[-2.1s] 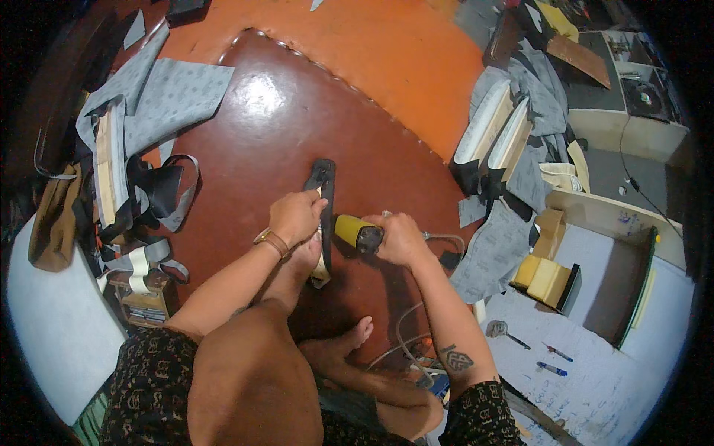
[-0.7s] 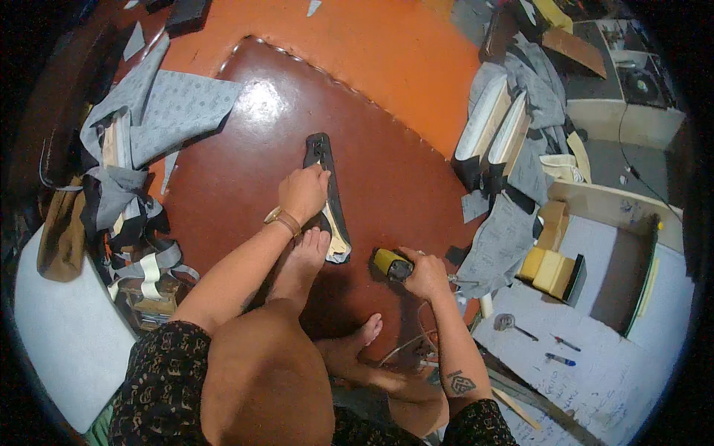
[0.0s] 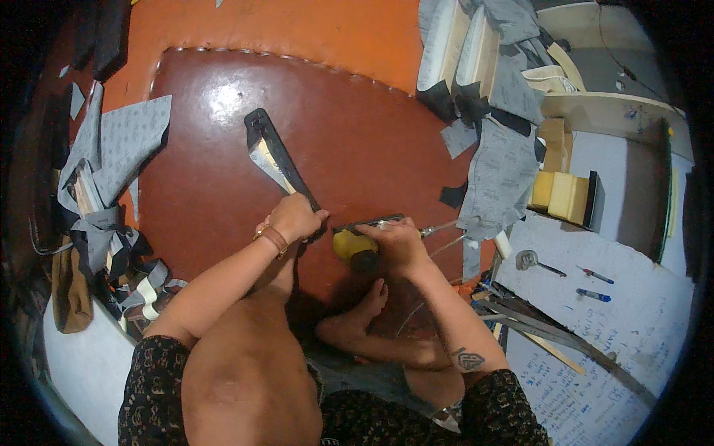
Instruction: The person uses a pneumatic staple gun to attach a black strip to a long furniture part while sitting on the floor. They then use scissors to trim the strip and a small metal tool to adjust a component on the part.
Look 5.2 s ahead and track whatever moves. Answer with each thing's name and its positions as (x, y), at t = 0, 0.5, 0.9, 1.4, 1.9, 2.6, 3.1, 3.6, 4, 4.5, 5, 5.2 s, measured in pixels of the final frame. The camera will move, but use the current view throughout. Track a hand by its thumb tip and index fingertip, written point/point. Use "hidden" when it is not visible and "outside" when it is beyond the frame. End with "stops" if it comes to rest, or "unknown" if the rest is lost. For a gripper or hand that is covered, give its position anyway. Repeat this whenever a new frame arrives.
long furniture part wrapped in black fabric: (283, 169) (283, 173) (287, 175) (289, 172) (285, 172) (288, 171) (291, 171) (291, 171) (340, 105) (306, 212) (313, 210) (312, 210)
yellow pneumatic staple gun: (359, 244) (354, 245) (345, 233) (345, 223) (345, 222) (337, 208) (328, 192) (407, 180) (397, 178) (393, 175) stops
left hand: (325, 211)/(305, 225) (308, 224)/(293, 225) (310, 226)/(297, 225) (313, 228)/(299, 227) (304, 197)/(293, 206) (300, 197)/(296, 206) (300, 196)/(297, 201) (305, 192)/(298, 199) (277, 146)/(290, 134) (279, 203)/(288, 196) (316, 165)/(302, 171) (316, 162)/(294, 168)
right hand: (370, 256)/(361, 230) (366, 249)/(354, 230) (361, 228)/(355, 220) (364, 222)/(356, 209) (364, 225)/(355, 210) (362, 212)/(348, 194) (352, 195)/(345, 181) (409, 201)/(412, 181) (398, 196)/(406, 180) stops

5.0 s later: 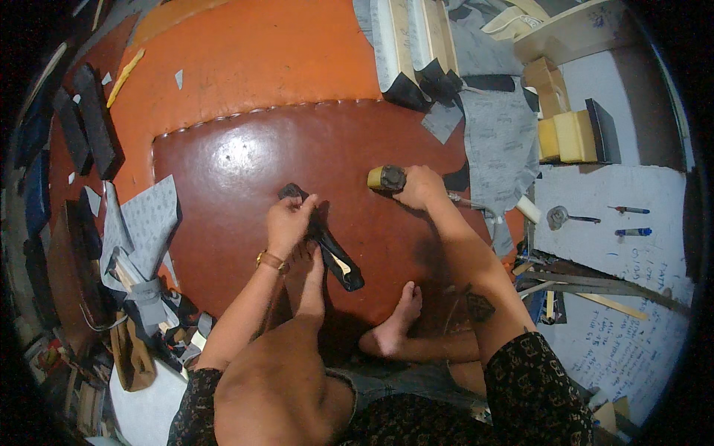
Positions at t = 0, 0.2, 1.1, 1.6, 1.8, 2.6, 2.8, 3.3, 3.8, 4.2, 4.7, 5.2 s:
long furniture part wrapped in black fabric: (324, 237) (324, 237) (334, 259) (334, 259) (333, 258) (334, 259) (335, 258) (333, 258) (334, 256) (334, 253) (325, 243) (325, 244)
yellow pneumatic staple gun: (389, 180) (388, 180) (396, 187) (392, 186) (391, 185) (389, 186) (390, 187) (373, 218) (345, 216) (355, 221) (386, 199) (382, 209)
left hand: (312, 197)/(303, 205) (312, 194)/(297, 205) (321, 228)/(314, 229) (315, 233)/(310, 230) (311, 235)/(307, 230) (333, 220)/(319, 238) (325, 213)/(313, 229) (311, 224)/(309, 239) (310, 223)/(312, 234) (312, 222)/(312, 235) (316, 217)/(310, 236) (311, 225)/(307, 238)
right hand: (397, 196)/(402, 183) (396, 196)/(401, 183) (407, 199)/(403, 183) (402, 195)/(399, 184) (403, 195)/(399, 184) (399, 199)/(398, 185) (400, 197)/(395, 182) (385, 222)/(367, 205) (362, 217)/(350, 204) (373, 225)/(360, 208) (397, 209)/(389, 193) (397, 215)/(383, 200)

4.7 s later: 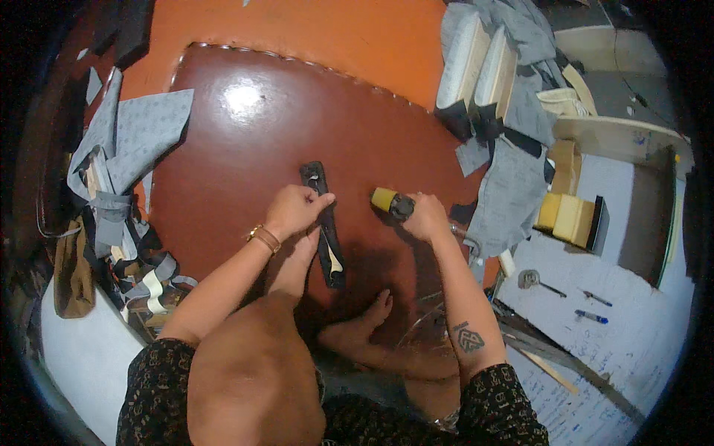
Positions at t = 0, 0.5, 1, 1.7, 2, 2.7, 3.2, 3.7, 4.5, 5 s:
long furniture part wrapped in black fabric: (326, 225) (324, 226) (326, 225) (328, 225) (327, 225) (327, 225) (302, 152) (297, 149) (298, 151) (297, 179)
yellow pneumatic staple gun: (395, 205) (391, 213) (351, 215) (373, 233) (367, 233) (375, 218) (396, 215) stops
left hand: (328, 196)/(312, 213) (318, 202)/(307, 213) (316, 200)/(308, 209) (326, 216)/(315, 220) (319, 214)/(310, 219) (321, 214)/(315, 217) (293, 130)/(287, 132) (315, 187)/(295, 183) (309, 183)/(297, 185) (302, 211)/(296, 216)
right hand: (403, 219)/(400, 201) (402, 225)/(395, 205) (369, 218)/(362, 204) (386, 236)/(376, 220) (382, 239)/(371, 220) (385, 229)/(378, 210) (402, 230)/(404, 214) (395, 226)/(400, 212) stops

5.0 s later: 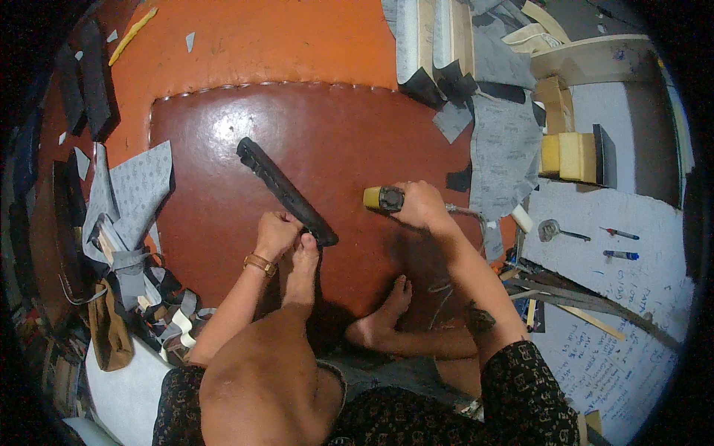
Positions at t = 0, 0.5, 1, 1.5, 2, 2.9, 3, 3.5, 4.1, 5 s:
yellow pneumatic staple gun: (386, 198) (384, 200) (383, 206) (386, 208) (357, 243) (356, 231) (357, 232) (356, 227) (354, 226) (348, 214)
left hand: (299, 220)/(295, 226) (300, 216)/(286, 214) (297, 218)/(284, 210) (336, 224)/(321, 226) (326, 225)/(316, 232) (324, 230)/(314, 235) (325, 230)/(315, 235) (323, 197)/(308, 217) (311, 214)/(303, 225) (314, 208)/(312, 204)
right hand: (389, 210)/(393, 193) (390, 210)/(391, 194) (395, 214)/(390, 198) (394, 215)/(388, 200) (374, 249)/(361, 232) (370, 218)/(366, 215) (371, 219)/(367, 215) (376, 225)/(365, 212) (374, 222)/(362, 213) (371, 211)/(357, 197)

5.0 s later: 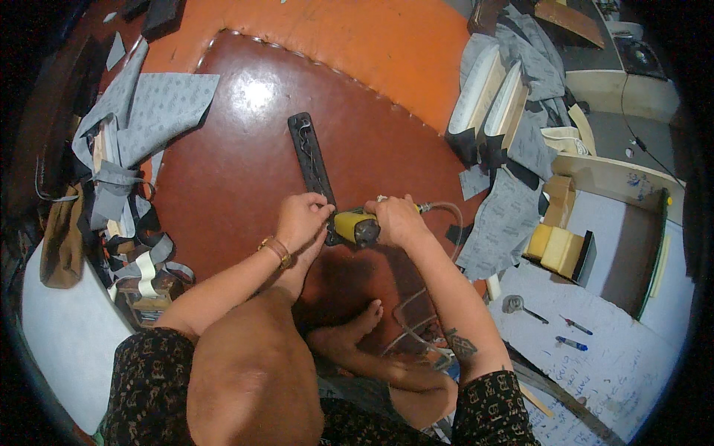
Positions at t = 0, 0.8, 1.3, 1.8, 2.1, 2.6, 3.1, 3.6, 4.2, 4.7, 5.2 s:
long furniture part wrapped in black fabric: (315, 177) (313, 177) (313, 178) (316, 176) (307, 181) (336, 114) hidden (358, 383) outside (361, 441) (368, 357)
yellow pneumatic staple gun: (359, 226) (357, 228) (354, 212) (358, 209) (427, 234) (434, 263) stops
left hand: (330, 208)/(328, 203) (322, 199)/(310, 209) (319, 201)/(311, 207) (321, 201)/(310, 207) (314, 200)/(304, 205) (350, 223)/(421, 146) unknown
right hand: (380, 231)/(371, 214) (378, 230)/(370, 215) (377, 216)/(368, 201) (381, 216)/(371, 198) (430, 256)/(437, 231) unknown

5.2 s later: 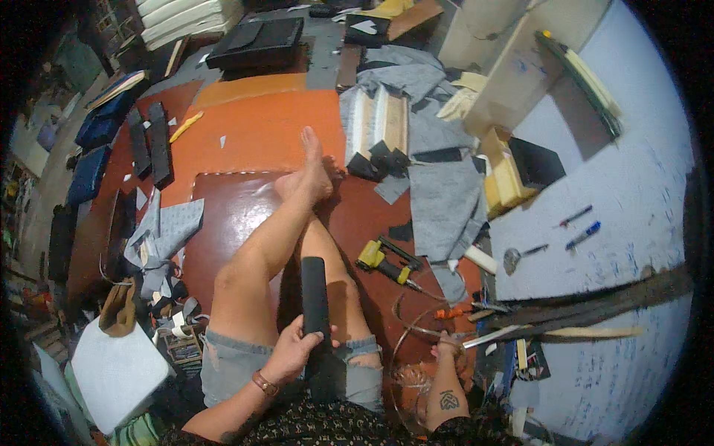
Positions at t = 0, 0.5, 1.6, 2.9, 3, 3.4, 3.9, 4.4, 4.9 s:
long furniture part wrapped in black fabric: (317, 327) (327, 329) (213, 292) (262, 335) (262, 335) (267, 329) (264, 326) (264, 334) (265, 347)
metal scissors: hidden hidden hidden (324, 331) (327, 329) (337, 305) (346, 297) (331, 309) (327, 274)
left hand: (323, 336)/(326, 321) (304, 306)/(332, 319) (223, 293)/(246, 290) (310, 364)/(310, 358) (311, 364)/(311, 358) (314, 359)/(321, 352) (310, 348)/(314, 343) (279, 329)/(280, 320) (274, 320)/(278, 313)
right hand: (445, 331)/(446, 339) (451, 334)/(450, 344) (411, 362)/(415, 363) (323, 357)/(328, 329) (324, 349)/(333, 323) (327, 326)/(343, 305) (331, 316)/(343, 302) (310, 324)/(324, 311) (323, 274)/(314, 283)

